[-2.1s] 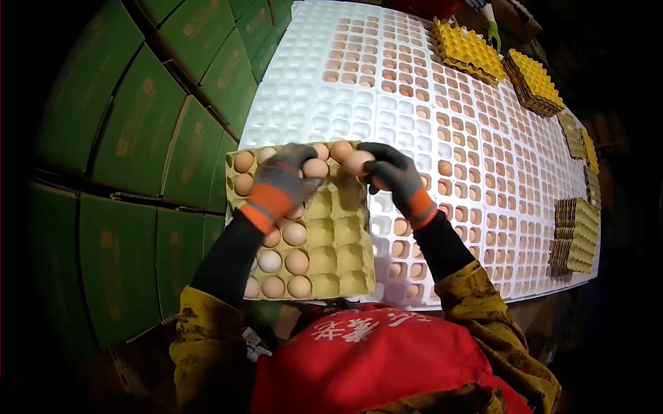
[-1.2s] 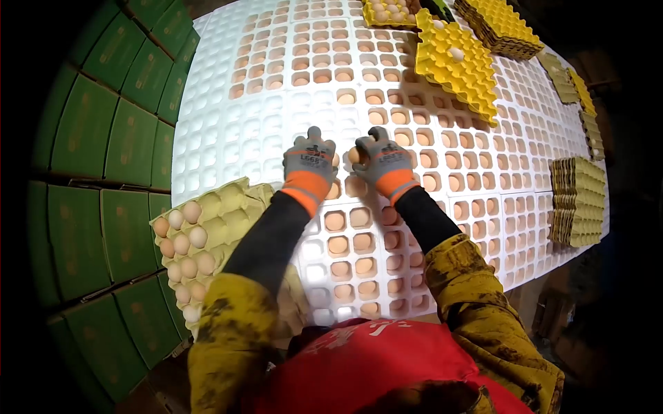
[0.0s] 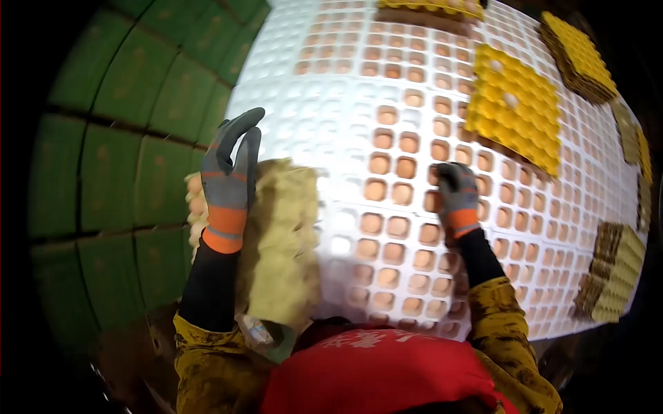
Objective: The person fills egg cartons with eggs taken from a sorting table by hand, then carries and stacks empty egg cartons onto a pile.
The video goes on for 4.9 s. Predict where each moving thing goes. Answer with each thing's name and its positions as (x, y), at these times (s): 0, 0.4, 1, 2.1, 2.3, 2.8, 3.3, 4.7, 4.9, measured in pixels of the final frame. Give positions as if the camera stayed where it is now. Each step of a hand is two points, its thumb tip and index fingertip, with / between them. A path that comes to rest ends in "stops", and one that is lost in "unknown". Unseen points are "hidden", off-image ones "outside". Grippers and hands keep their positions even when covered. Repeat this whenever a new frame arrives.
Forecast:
handful of eggs: hidden (197, 302) (170, 299) (194, 255) (158, 269) (324, 123) (354, 97) hidden hidden
handful of eggs: hidden (204, 305) (222, 310) (207, 268) (271, 256) (408, 90) (411, 101) hidden hidden
left hand: (254, 130)/(258, 114) (192, 301)/(189, 283) (180, 303)/(178, 285) (208, 270)/(198, 249) (155, 274)/(174, 250) (334, 134)/(327, 114) (364, 98)/(363, 84) (200, 228)/(215, 225) (199, 231)/(215, 226)
right hand: (444, 178)/(440, 170) (229, 297)/(223, 284) (226, 303)/(227, 289) (210, 268)/(218, 243) (285, 249)/(272, 221) (400, 95)/(413, 82) (418, 97)/(410, 93) (318, 236)/(326, 218) (308, 232)/(315, 220)

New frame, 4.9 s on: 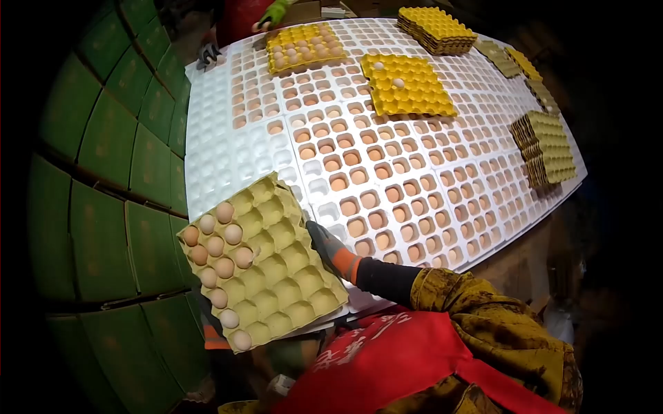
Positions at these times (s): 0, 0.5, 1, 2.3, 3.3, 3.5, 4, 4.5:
olive cardboard egg tray: (260, 262) (284, 250) (443, 191) stops
handful of eggs: (235, 329) (235, 329) (235, 329) (391, 241) (254, 234) (238, 195) (220, 199) (220, 199)
handful of eggs: hidden hidden (433, 182) (479, 157) (350, 199) (279, 181) (268, 183) (268, 183)
left hand: (203, 289)/(215, 282) (204, 287)/(216, 271) (389, 208)/(393, 205) (428, 222)/(421, 206) (260, 232)/(249, 228) (242, 197)/(227, 186) (212, 188)/(205, 178) (208, 183)/(204, 176)
right hand: (309, 227)/(306, 224) (357, 214)/(346, 214) (488, 174)/(481, 166) (494, 156)/(481, 139) (344, 206)/(342, 192) (270, 191)/(273, 172) (291, 155)/(290, 145) (305, 207)/(298, 184)

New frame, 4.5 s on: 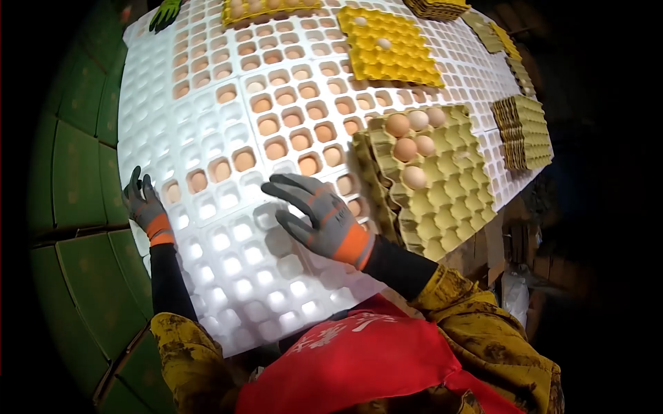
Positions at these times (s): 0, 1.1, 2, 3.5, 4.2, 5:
olive cardboard egg tray: (435, 180) (435, 180) (435, 180) (435, 180) (504, 160) (537, 132)
handful of eggs: (402, 138) (403, 125) (373, 137) (250, 185) hidden hidden
handful of eggs: (422, 155) (495, 132) (468, 155) (220, 202) stops
left hand: (145, 179)/(140, 170) (412, 137)/(411, 109) (394, 153)/(374, 118) (258, 193)/(244, 164) (515, 216)/(503, 189) (448, 236)/(433, 219)
right hand: (283, 220)/(270, 188) (499, 135)/(487, 113) (476, 156)/(462, 133) (327, 218)/(322, 190) (518, 185)/(519, 170) (518, 136)/(527, 120)

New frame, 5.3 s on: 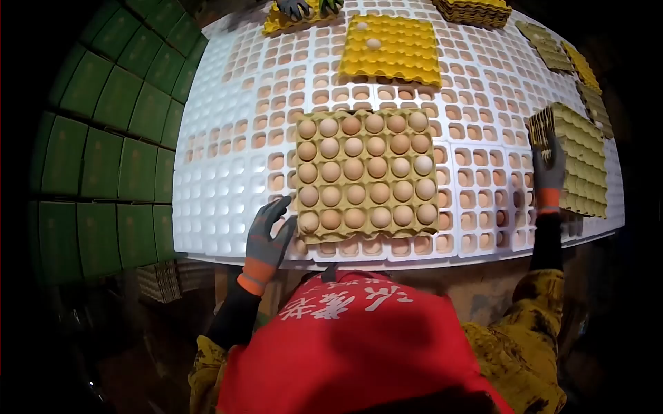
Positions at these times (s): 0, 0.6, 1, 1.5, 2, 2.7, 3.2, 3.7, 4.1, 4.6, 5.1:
handful of eggs: (309, 195) (306, 195) (294, 176) (285, 177) (215, 172) (210, 174) (210, 174) (210, 174) hidden hidden hidden
handful of eggs: (342, 218) (334, 216) (328, 196) (329, 168) (225, 171) stops
handful of eggs: hidden hidden hidden hidden hidden hidden (289, 148) (274, 129) (304, 128) (329, 127) (239, 158)
handful of eggs: hidden hidden hidden hidden hidden hidden (326, 164) (376, 132) (382, 120) (362, 139) (338, 156)
left hand: (292, 223)/(287, 199) (302, 210)/(302, 186) (299, 177)/(298, 168) (279, 177)/(274, 161) (204, 173)/(198, 162) (192, 167)/(194, 158) (231, 157)/(228, 138) (270, 127)/(276, 112) (306, 132)/(307, 116) (330, 135)/(329, 121) (245, 164)/(237, 146)
right hand: (536, 148)/(549, 131) (334, 224)/(333, 201) (325, 208)/(326, 188) (332, 176)/(327, 167) (214, 179)/(216, 164) (238, 159)/(233, 144) (308, 162)/(305, 136) (352, 127)/(355, 113) (378, 105)/(368, 97) (361, 149)/(361, 143) (318, 157)/(323, 149)

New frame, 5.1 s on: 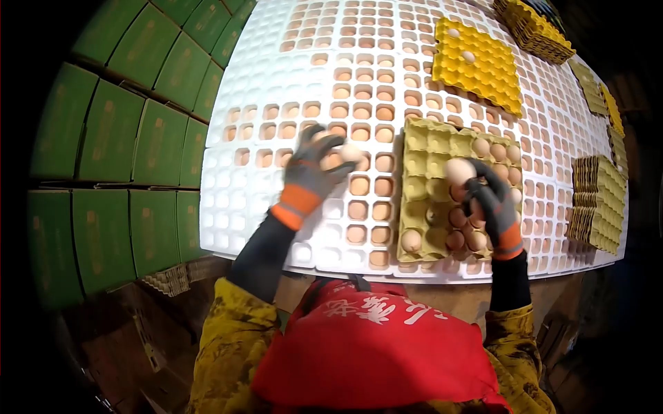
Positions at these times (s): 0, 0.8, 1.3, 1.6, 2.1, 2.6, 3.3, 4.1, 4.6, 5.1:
handful of eggs: (342, 156) (229, 182) hidden hidden hidden hidden hidden hidden hidden hidden
handful of eggs: (462, 180) (285, 181) (285, 181) (285, 181) (285, 181) (285, 181) (285, 181) (285, 181) hidden hidden
handful of eggs: hidden hidden hidden (458, 243) (468, 247) (481, 245) (457, 219) (253, 201) hidden hidden
handful of eggs: hidden hidden hidden (512, 246) (520, 254) (513, 223) (492, 215) (278, 205) hidden hidden
left hand: (350, 165)/(341, 140) (236, 185)/(233, 162) (230, 168)/(229, 156) (300, 187)/(302, 169) (469, 255)/(473, 236) (482, 257)/(491, 236) (455, 225)/(451, 207) (262, 205)/(259, 188) (247, 201)/(250, 184) (295, 211)/(293, 193)
right hand: (467, 185)/(462, 173) (310, 168)/(311, 149) (330, 226)/(326, 199) (490, 268)/(499, 247) (514, 261)/(520, 236) (503, 233)/(505, 217) (492, 225)/(497, 204) (302, 210)/(298, 192) (325, 235)/(324, 213) (337, 265)/(328, 245)

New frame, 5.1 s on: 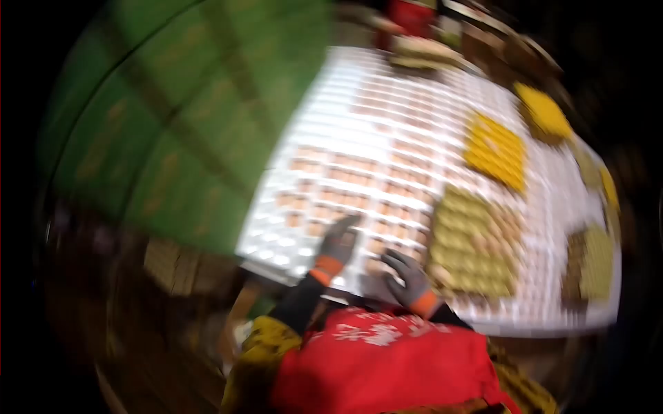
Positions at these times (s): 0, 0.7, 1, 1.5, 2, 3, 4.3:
handful of eggs: hidden hidden (498, 257) (507, 228) (512, 230) (468, 237) (319, 266)
handful of eggs: hidden hidden (530, 265) (539, 247) (526, 238) (525, 239) (376, 283)
left hand: (355, 233)/(357, 219) (517, 295)/(523, 280) (510, 254)/(508, 242) (515, 216)/(514, 212) (512, 238)/(515, 223) (470, 245)/(469, 229) (321, 276)/(322, 256)
right hand: (387, 276)/(385, 258) (532, 275)/(531, 261) (533, 268)/(531, 254) (544, 249)/(540, 238) (523, 245)/(526, 230) (520, 248)/(527, 233) (375, 284)/(375, 272)

